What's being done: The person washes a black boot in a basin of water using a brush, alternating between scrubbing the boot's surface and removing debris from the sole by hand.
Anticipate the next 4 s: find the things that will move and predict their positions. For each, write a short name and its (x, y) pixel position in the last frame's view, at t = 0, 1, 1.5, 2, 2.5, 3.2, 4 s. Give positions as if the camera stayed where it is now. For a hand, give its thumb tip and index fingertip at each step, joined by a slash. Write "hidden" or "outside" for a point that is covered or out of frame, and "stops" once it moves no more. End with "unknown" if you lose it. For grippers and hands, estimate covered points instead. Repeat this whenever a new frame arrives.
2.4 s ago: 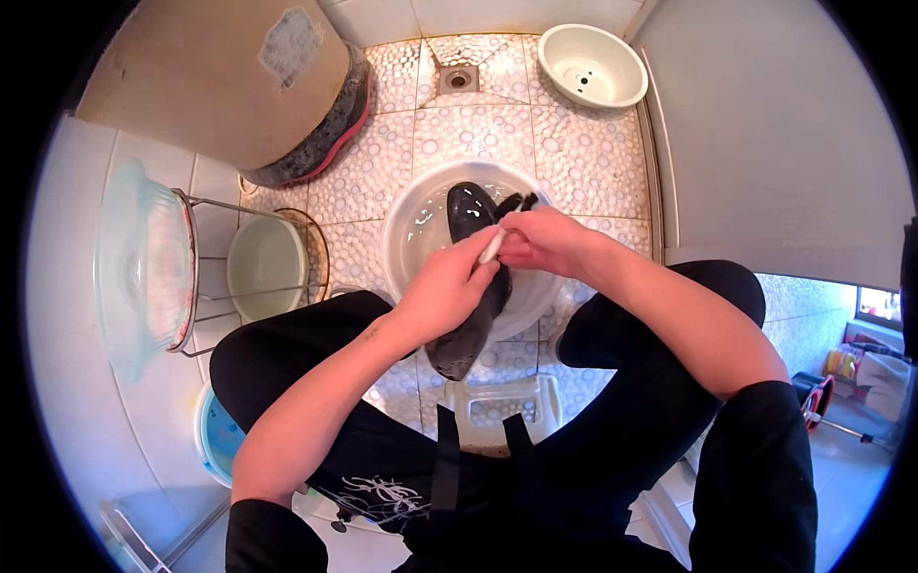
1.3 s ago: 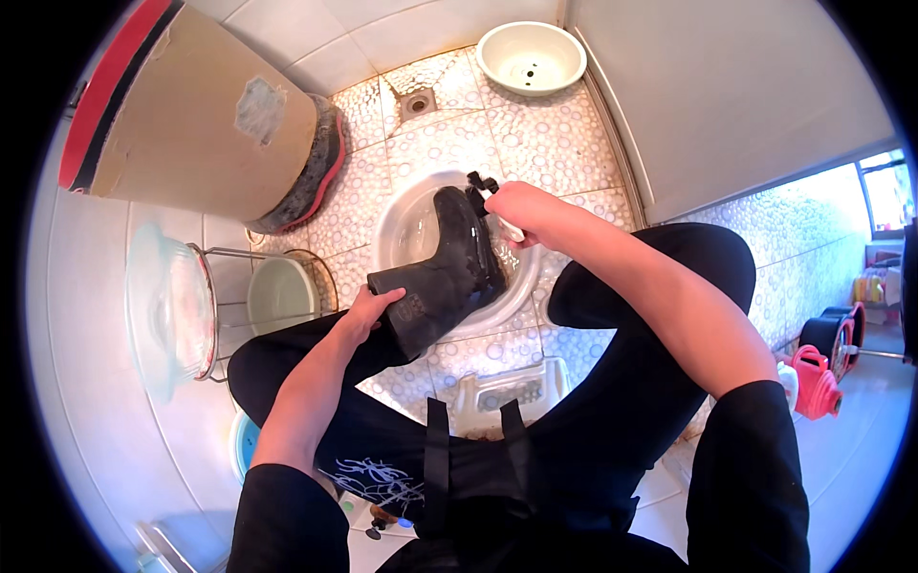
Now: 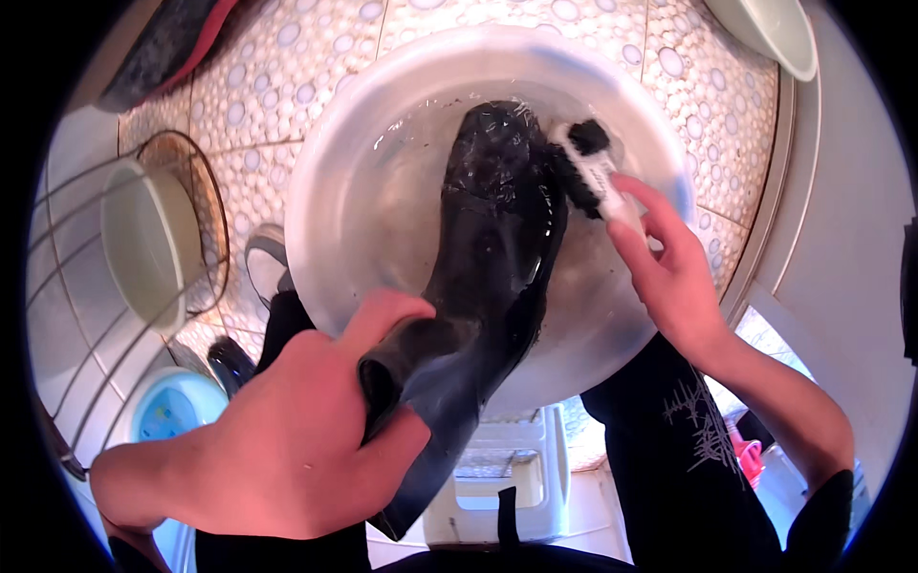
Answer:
black rubber boot: (480, 294) (494, 310) (507, 317) (500, 323) (498, 327) (479, 329) (475, 323)
white scrub brush with black bristles: (602, 186) (567, 218) (577, 194) (594, 207) (600, 225) (584, 229) (645, 137)
left hand: (371, 430)/(405, 341) (575, 134)/(598, 159) (566, 112)/(602, 148) (531, 140)/(561, 152) (505, 134)/(542, 143) (484, 132)/(523, 139) (478, 121)/(533, 137)
right hand: (602, 226)/(606, 179) (601, 276)/(574, 226) (641, 269)/(590, 218) (644, 263)/(593, 220) (640, 278)/(594, 235) (611, 276)/(566, 231) (613, 201)/(673, 97)

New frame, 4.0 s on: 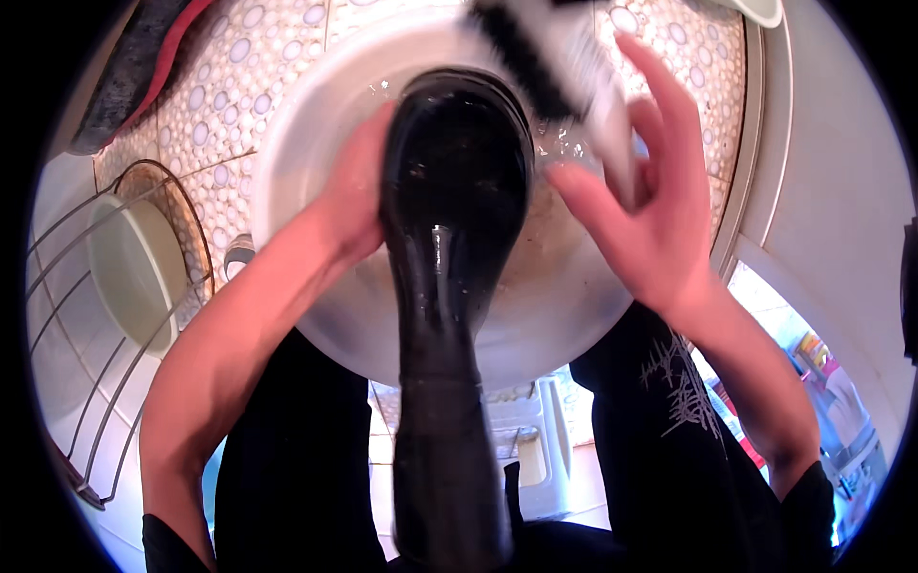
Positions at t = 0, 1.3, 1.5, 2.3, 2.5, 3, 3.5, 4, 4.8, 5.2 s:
black rubber boot: (442, 294) (450, 299) (448, 302) (448, 306) (448, 308) (445, 303) (422, 305) (432, 292) (504, 296) (480, 290)
white scrub brush with black bristles: (581, 79) (551, 94) (553, 96) (554, 100) (552, 103) (532, 98) (546, 108) (546, 122) (490, 115) (481, 156)
left hand: (422, 95)/(481, 102) (426, 139)/(408, 50) (394, 206)/(429, 69) (434, 191)/(417, 77) (452, 171)/(421, 78) (449, 154)/(416, 60) (370, 80)/(416, 92) (415, 75)/(466, 98) (482, 169)/(438, 95) (469, 178)/(433, 100)
right hand: (557, 150)/(606, 34) (472, 166)/(488, 28) (452, 173)/(478, 25) (454, 172)/(493, 23) (451, 168)/(487, 23) (442, 150)/(445, 44) (578, 120)/(563, 127) (551, 134)/(569, 146) (496, 148)/(529, 136) (486, 169)/(513, 151)

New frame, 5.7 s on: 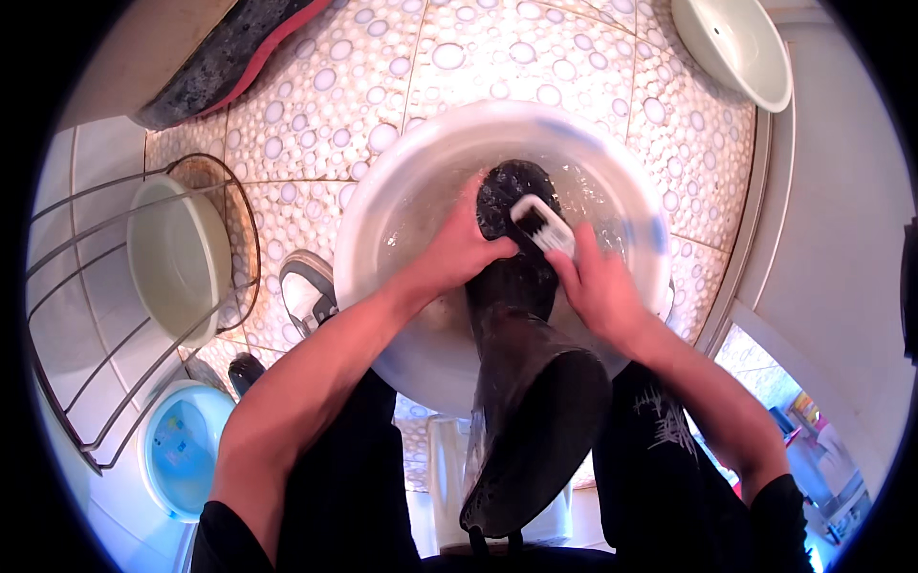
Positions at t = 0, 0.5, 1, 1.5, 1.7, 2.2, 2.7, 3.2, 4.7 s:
black rubber boot: (516, 329) (515, 328) (518, 333) (502, 338) (503, 329) (494, 339) (494, 325) (493, 340) (484, 339)
white scrub brush with black bristles: (552, 233) (539, 193) (546, 257) (524, 248) (516, 199) (515, 266) (540, 175) (499, 269) (509, 256)
left hand: (523, 237)/(490, 163) (492, 184)/(517, 155) (535, 131)/(555, 166) (496, 141)/(522, 169) (493, 137)/(520, 162) (504, 145)/(528, 172) (490, 147)/(520, 171) (491, 145)/(519, 174) (482, 139)/(504, 169)
right hand: (550, 248)/(570, 234) (539, 221)/(567, 207) (545, 259)/(575, 239) (533, 263)/(562, 233) (522, 239)/(553, 215) (531, 251)/(564, 227) (518, 250)/(553, 223) (513, 266)/(548, 240) (515, 269)/(545, 243)

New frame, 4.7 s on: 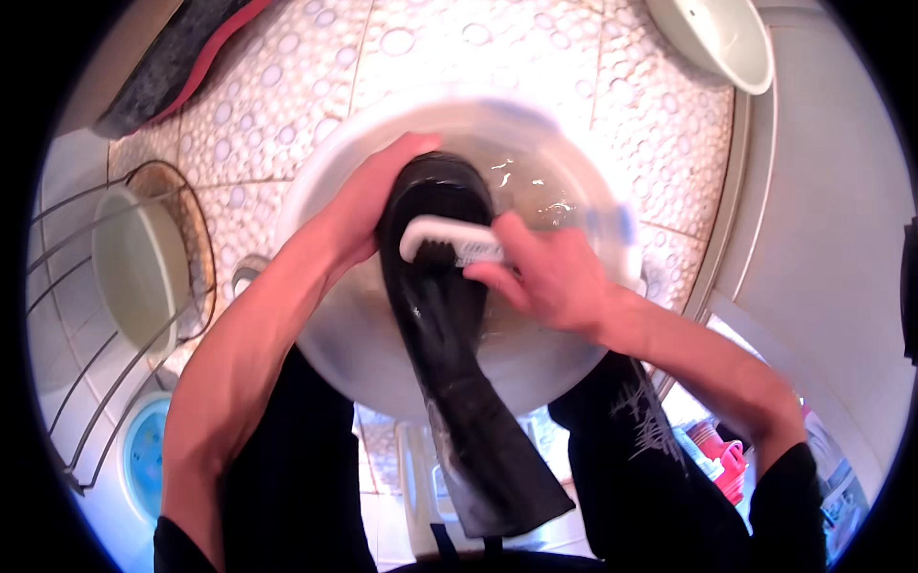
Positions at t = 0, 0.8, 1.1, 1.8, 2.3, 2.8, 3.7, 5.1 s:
black rubber boot: (445, 337) (454, 327) (450, 335) (459, 324) (459, 347) (462, 323) (457, 329) (479, 349)
white scrub brush with black bristles: (470, 245) (508, 199) (475, 251) (475, 189) (460, 252) (532, 179) (559, 147) (435, 260)
left hand: (441, 117)/(466, 151) (440, 123)/(466, 152) (440, 117)/(466, 152) (451, 115)/(473, 148) (470, 118)/(495, 151) (455, 111)/(480, 147) (441, 140)/(486, 128) (500, 141)/(499, 161)
right hand: (477, 260)/(511, 230) (491, 247)/(525, 223) (487, 252)/(519, 223) (479, 238)/(509, 210) (475, 271)/(499, 230) (509, 252)/(539, 219) (580, 148)/(567, 178) (470, 296)/(446, 226)

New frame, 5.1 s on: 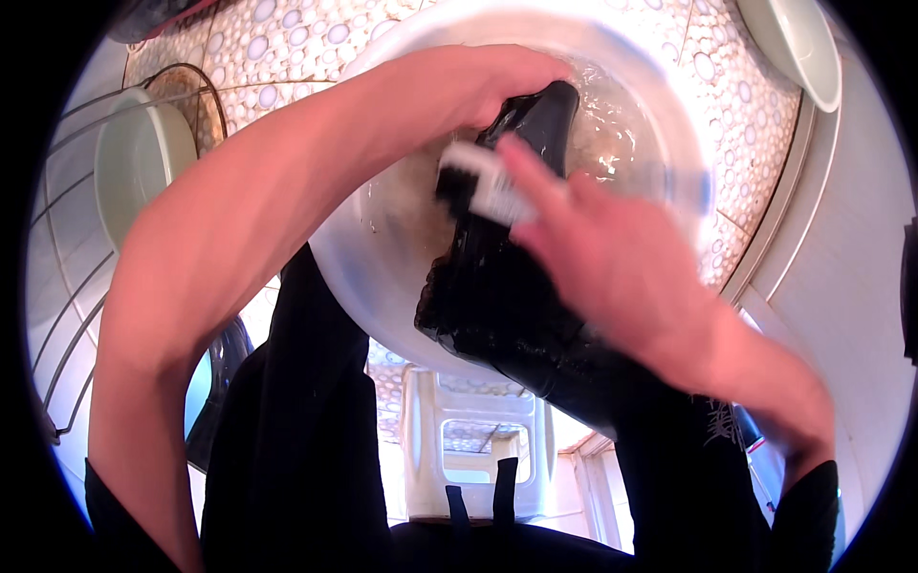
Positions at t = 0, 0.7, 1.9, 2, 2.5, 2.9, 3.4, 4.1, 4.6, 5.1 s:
black rubber boot: (516, 301) (527, 315) (521, 285) (526, 279) (542, 277) (535, 294) (507, 282) (491, 272) (493, 273) (493, 257)
white scrub brush with black bristles: (498, 189) (534, 267) (603, 300) (598, 333) (633, 228) (651, 203) (633, 206) (562, 307) (539, 329) (520, 301)
left hand: (574, 82)/(569, 102) (562, 79)/(568, 108) (540, 74)/(550, 106) (553, 73)/(565, 105) (538, 60)/(535, 85) (584, 90)/(545, 61) (578, 124)/(547, 63) (605, 140)/(590, 84) (602, 134)/(585, 85) (605, 130)/(595, 90)
right hand: (531, 237)/(517, 152) (574, 305)/(534, 241) (640, 327)/(605, 281) (637, 340)/(609, 304) (637, 248)/(639, 189) (649, 211)/(650, 195) (639, 246)/(629, 208) (600, 345)/(557, 311) (586, 350)/(534, 323) (551, 326)/(509, 288)

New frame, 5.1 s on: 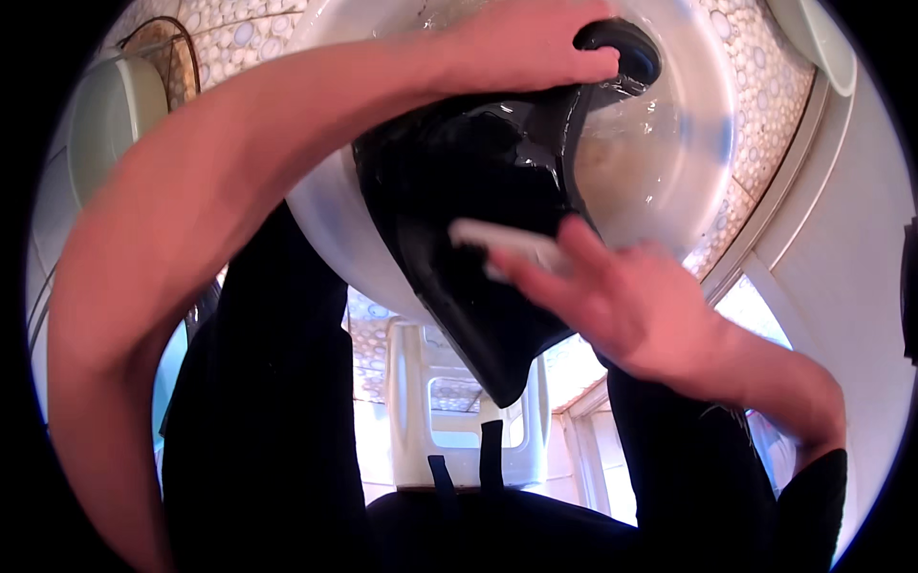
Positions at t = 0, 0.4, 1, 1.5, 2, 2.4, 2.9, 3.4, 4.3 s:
black rubber boot: (480, 201) (483, 211) (473, 207) (493, 205) (433, 232) (477, 207) (485, 207) (495, 195) (499, 218)
white scrub brush with black bristles: (514, 248) (566, 284) (582, 166) (620, 82) (503, 60) (648, 148) (650, 128) (497, 235) (602, 161)
left hand: (612, 65)/(598, 27) (614, 58)/(596, 20) (502, 4)/(479, 1) (482, 80)/(447, 129) (458, 158)/(445, 164) (474, 133)/(492, 182) (466, 149)/(490, 197) (417, 111)/(454, 149) (483, 233)/(492, 204)
right hand: (549, 276)/(500, 232) (597, 322)/(555, 282) (612, 196)/(588, 167) (629, 104)/(605, 107) (524, 98)/(509, 91) (620, 169)/(649, 139) (643, 185)/(653, 131) (525, 305)/(462, 250) (626, 218)/(624, 139)

